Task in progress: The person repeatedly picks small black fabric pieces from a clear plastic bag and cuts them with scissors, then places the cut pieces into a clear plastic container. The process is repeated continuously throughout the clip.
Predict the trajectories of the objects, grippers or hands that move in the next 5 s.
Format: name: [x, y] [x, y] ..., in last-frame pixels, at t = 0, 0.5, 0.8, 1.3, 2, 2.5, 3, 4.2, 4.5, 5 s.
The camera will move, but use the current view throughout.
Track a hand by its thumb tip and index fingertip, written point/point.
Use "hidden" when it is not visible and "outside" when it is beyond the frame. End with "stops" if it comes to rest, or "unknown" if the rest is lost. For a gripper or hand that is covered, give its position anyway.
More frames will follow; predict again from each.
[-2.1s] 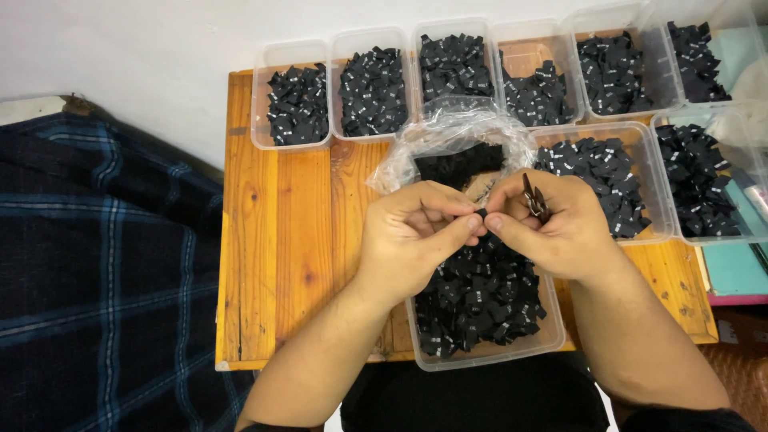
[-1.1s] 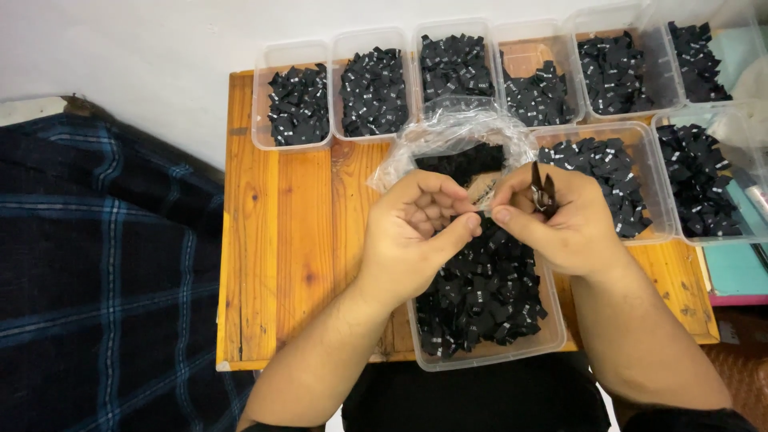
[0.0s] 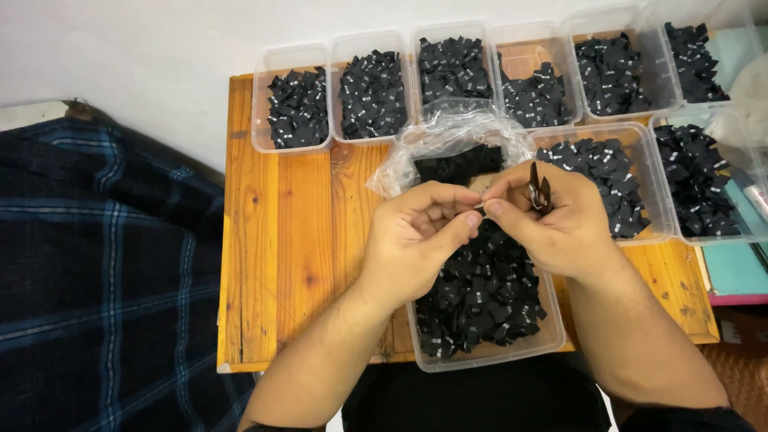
black thread snips: [540, 194] [519, 198] [484, 200] [478, 203] [476, 201] [467, 195] [456, 189] [520, 183] [518, 185] [525, 177]
small black fabric label: [480, 209] [453, 191] [456, 193] [466, 200] [465, 201] [458, 192] [451, 188] [469, 192] stops
left hand: [480, 216]/[481, 196] [446, 194]/[449, 189] [451, 198]/[452, 188] [460, 201]/[461, 190] [464, 203]/[469, 200] [454, 197]/[458, 196] [448, 192]/[454, 194] [463, 199]/[465, 186] [466, 201]/[467, 183] [468, 204]/[470, 185]
right hand: [489, 200]/[485, 191] [527, 187]/[487, 207] [485, 207]/[474, 223] [481, 199]/[470, 225] [479, 203]/[473, 225] [473, 198]/[476, 222] [463, 185]/[482, 228] [483, 195]/[478, 187] [482, 198]/[477, 191] [485, 189]/[480, 185]

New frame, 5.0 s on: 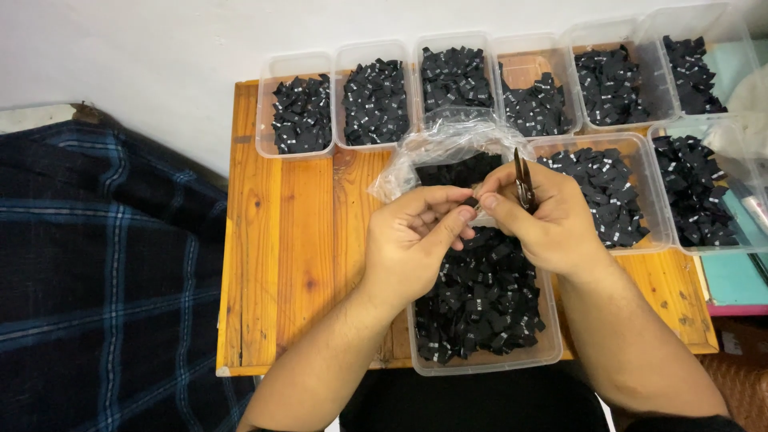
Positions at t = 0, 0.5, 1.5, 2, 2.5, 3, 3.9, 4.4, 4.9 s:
black thread snips: [524, 185] [523, 182] [546, 172] [687, 98] [617, 103] [601, 122] [553, 186] [542, 195] [536, 235]
small black fabric label: [473, 200] [465, 191] [493, 183] [648, 101] [584, 109] hidden hidden hidden hidden
small black fabric label: hidden hidden hidden hidden hidden hidden hidden [467, 268] [483, 234]
left hand: [468, 210]/[470, 192] [458, 202]/[462, 185] [453, 197]/[449, 176] [429, 179]/[429, 169] [432, 179]/[435, 171] [439, 188]/[441, 175] [452, 281]/[465, 285] [472, 264]/[460, 270] [476, 232]/[472, 237]
right hand: [485, 196]/[480, 192] [486, 182]/[479, 173] [505, 179]/[503, 179] [647, 100]/[653, 114] [597, 106]/[595, 109] [577, 118]/[563, 116] [523, 179]/[509, 182] [507, 193]/[499, 193] [487, 252]/[487, 231]

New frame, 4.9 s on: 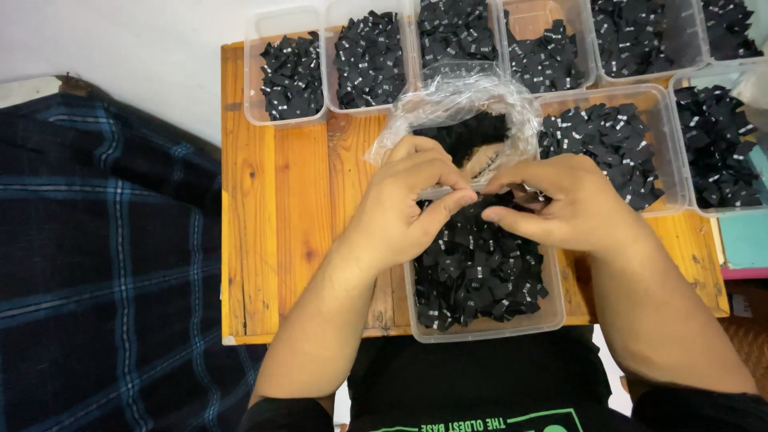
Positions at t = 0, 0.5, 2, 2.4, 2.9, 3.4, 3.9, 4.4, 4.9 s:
black thread snips: [539, 197] [536, 192] [549, 160] [546, 162] [546, 165] [543, 166] [541, 165] [551, 158] [507, 169]
small black fabric label: [480, 196] [479, 185] [478, 169] [477, 178] [473, 178] [468, 173] [472, 177] [477, 176] [460, 163]
left hand: [472, 194]/[469, 200] [481, 193]/[477, 178] [460, 168]/[468, 174] [456, 173]/[474, 186] [475, 196]/[483, 153] [468, 171]/[463, 143] [478, 177]/[470, 151] [476, 174]/[472, 150] [452, 165]/[456, 153]
right hand: [487, 216]/[487, 194] [495, 176]/[485, 175] [508, 167]/[497, 156] [503, 182]/[493, 175] [497, 176]/[496, 169] [491, 174]/[489, 165] [489, 175]/[488, 165] [500, 161]/[497, 157] [513, 172]/[485, 193]

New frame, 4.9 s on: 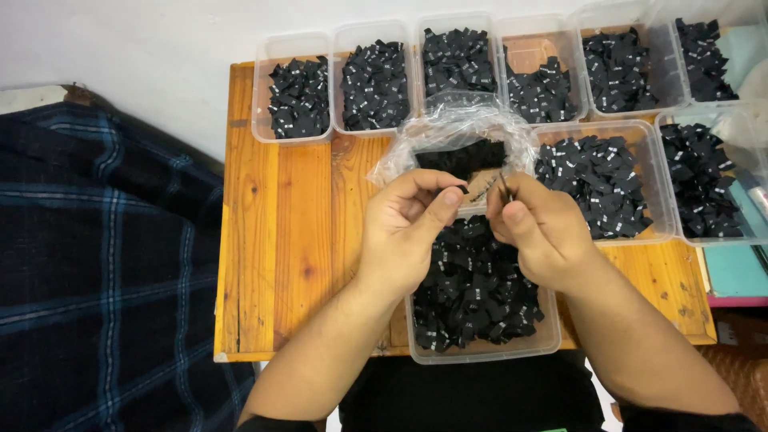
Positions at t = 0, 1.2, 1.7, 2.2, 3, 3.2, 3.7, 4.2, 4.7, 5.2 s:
black thread snips: [506, 197] [482, 205] [480, 205] [481, 205] [538, 203] [534, 200] [520, 210] [531, 200] [567, 166] [552, 174]
small black fabric label: [463, 190] [469, 204] [468, 206] [471, 204] [473, 217] [472, 214] [473, 203] [481, 213] [501, 183] [491, 190]
left hand: [456, 191]/[459, 180] [468, 203]/[468, 203] [467, 205]/[468, 204] [468, 204]/[471, 204] [488, 218]/[480, 171] [488, 219]/[477, 173] [474, 211]/[462, 161] [479, 221]/[465, 153] [489, 224]/[488, 190] [483, 203]/[487, 195]
right hand: [513, 200]/[485, 219] [483, 210]/[477, 224] [480, 213]/[477, 225] [488, 208]/[480, 231] [497, 204]/[491, 201] [492, 209]/[489, 198] [478, 220]/[480, 216] [486, 209]/[484, 205] [519, 173]/[513, 171] [505, 179]/[498, 176]

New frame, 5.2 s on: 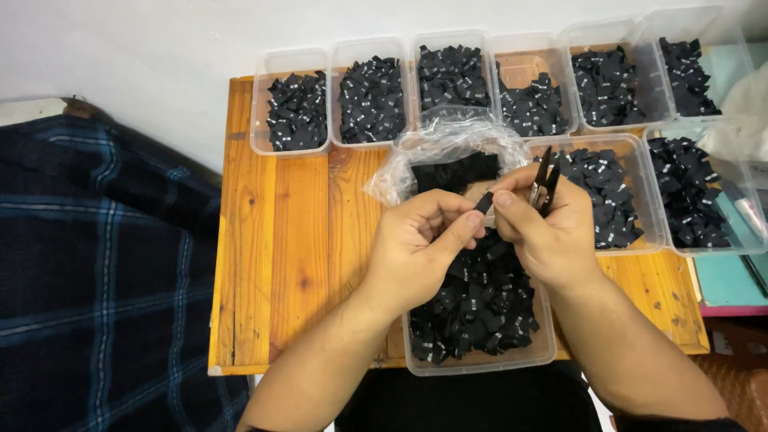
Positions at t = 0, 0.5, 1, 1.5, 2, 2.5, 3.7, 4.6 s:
black thread snips: [544, 187] [547, 189] [566, 177] [564, 182] [563, 186] [566, 185] [560, 180] [539, 197]
small black fabric label: [485, 203] [486, 205] [501, 194] [498, 201] [496, 205] [500, 206] [495, 198] [476, 210]
left hand: [478, 216]/[481, 208] [481, 223]/[480, 202] [483, 220]/[487, 203] [478, 220]/[480, 216] [480, 215]/[484, 217] [484, 223]/[484, 231] [482, 214]/[475, 193] [468, 213]/[464, 215]
right hand: [499, 193]/[492, 189] [500, 195]/[497, 192] [519, 184]/[517, 183] [515, 190]/[511, 190] [513, 193]/[510, 192] [517, 191]/[512, 191] [514, 192]/[507, 193] [488, 206]/[489, 197]

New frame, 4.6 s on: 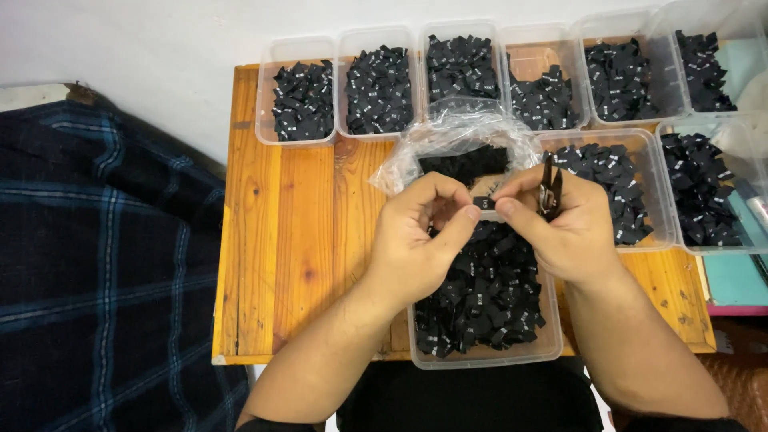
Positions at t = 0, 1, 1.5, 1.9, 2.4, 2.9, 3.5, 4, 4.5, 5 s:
black thread snips: [550, 191] [549, 190] [540, 201] [548, 192] [547, 190] [500, 207] [493, 212] [492, 215] [500, 214] [491, 218]
left hand: [477, 206]/[473, 207] [477, 197]/[472, 189] [470, 199]/[463, 189] [490, 213]/[481, 169] [487, 201]/[485, 186] [471, 199]/[476, 194] [476, 206]/[478, 212] [475, 210]/[474, 213] stops
right hand: [497, 199]/[498, 190] [499, 196]/[496, 188] [487, 209]/[489, 196] [495, 204]/[497, 191] [506, 190]/[498, 183] [501, 212]/[485, 209] [498, 217]/[486, 228] [495, 220]/[491, 228] [507, 208]/[496, 233] [496, 220]/[491, 234]

